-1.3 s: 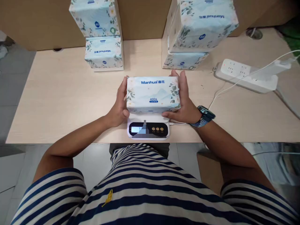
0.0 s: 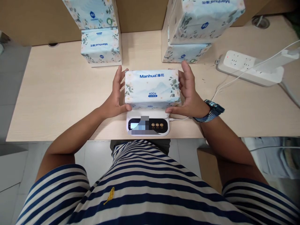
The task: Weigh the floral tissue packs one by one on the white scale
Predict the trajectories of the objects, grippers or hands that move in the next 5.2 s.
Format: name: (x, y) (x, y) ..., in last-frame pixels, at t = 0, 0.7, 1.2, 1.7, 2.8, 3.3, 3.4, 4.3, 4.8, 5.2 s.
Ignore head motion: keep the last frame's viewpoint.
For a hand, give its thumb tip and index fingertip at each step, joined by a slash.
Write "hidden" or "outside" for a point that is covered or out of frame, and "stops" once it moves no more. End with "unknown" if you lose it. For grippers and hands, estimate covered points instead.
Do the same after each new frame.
floral Manhua tissue pack: (152, 89) (152, 89) (150, 93) hidden (181, 61) (192, 58) stops
floral Manhua tissue pack: (101, 47) (101, 47) (101, 47) (101, 47) (101, 47) (101, 47) (101, 47) (81, 26) (155, 87) (148, 89)
left hand: (125, 115)/(119, 68) (123, 114)/(119, 65) (142, 119)/(120, 71) unknown
right hand: (166, 118)/(176, 60) (165, 118)/(177, 59) (153, 118)/(165, 68) unknown

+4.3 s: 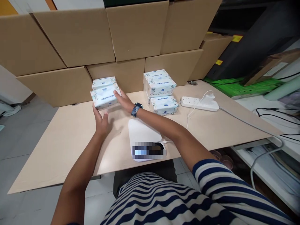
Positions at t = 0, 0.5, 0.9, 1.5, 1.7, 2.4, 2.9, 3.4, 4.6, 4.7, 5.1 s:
floral Manhua tissue pack: (106, 97) (150, 120) (146, 122) stops
left hand: (107, 111)/(97, 100) (141, 136)/(133, 115) (125, 121)/(129, 113) (128, 123)/(129, 112) (127, 122)/(128, 112) (120, 123)/(126, 112) (126, 139)/(125, 110) (131, 143)/(127, 110) (133, 142)/(121, 108) stops

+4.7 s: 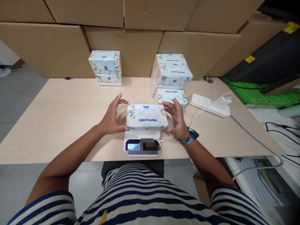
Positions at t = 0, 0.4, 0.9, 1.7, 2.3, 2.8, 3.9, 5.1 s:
left hand: (127, 135)/(120, 94) (126, 133)/(122, 94) (125, 137)/(124, 96) (126, 135)/(124, 95) (128, 134)/(125, 97) (130, 132)/(127, 98) (130, 131)/(127, 104) (131, 125)/(122, 116)
right hand: (168, 133)/(173, 99) (166, 131)/(173, 98) (164, 132)/(173, 97) (166, 132)/(174, 98) (166, 131)/(173, 99) (165, 130)/(172, 101) (164, 131)/(167, 101) (161, 128)/(164, 106)

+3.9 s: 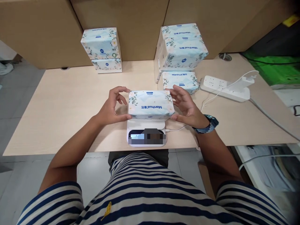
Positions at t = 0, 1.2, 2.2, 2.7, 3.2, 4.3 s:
floral Manhua tissue pack: (150, 104) (150, 105) (149, 105) (158, 103) (196, 63) (185, 63)
left hand: (131, 122)/(127, 92) (132, 115)/(122, 105) (130, 116)/(119, 106) (134, 118)/(123, 102) (182, 71)/(176, 48) (184, 74)/(183, 54)
right hand: (169, 120)/(173, 86) (165, 117)/(169, 92) (164, 117)/(171, 93) (175, 119)/(186, 91) (205, 74)/(203, 59) (176, 73)/(185, 50)

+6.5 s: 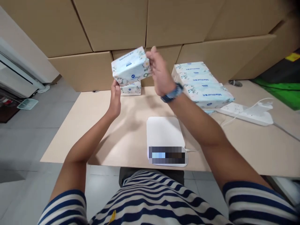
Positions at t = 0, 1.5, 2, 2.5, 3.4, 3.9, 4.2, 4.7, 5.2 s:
floral Manhua tissue pack: (131, 66) (168, 123) (172, 122) (172, 122) (172, 122) (172, 122) (172, 122) (172, 122) outside
left hand: (116, 86)/(119, 76) (147, 142)/(137, 110) (144, 142)/(134, 112) (151, 147)/(148, 117) (151, 149)/(158, 122) (154, 145)/(159, 121) (147, 141)/(149, 118) (131, 129)/(131, 111) (214, 191)/(205, 105)
right hand: (162, 45)/(144, 54) (193, 134)/(187, 110) (194, 134)/(189, 109) (214, 131)/(199, 111) (213, 131)/(198, 111) unknown

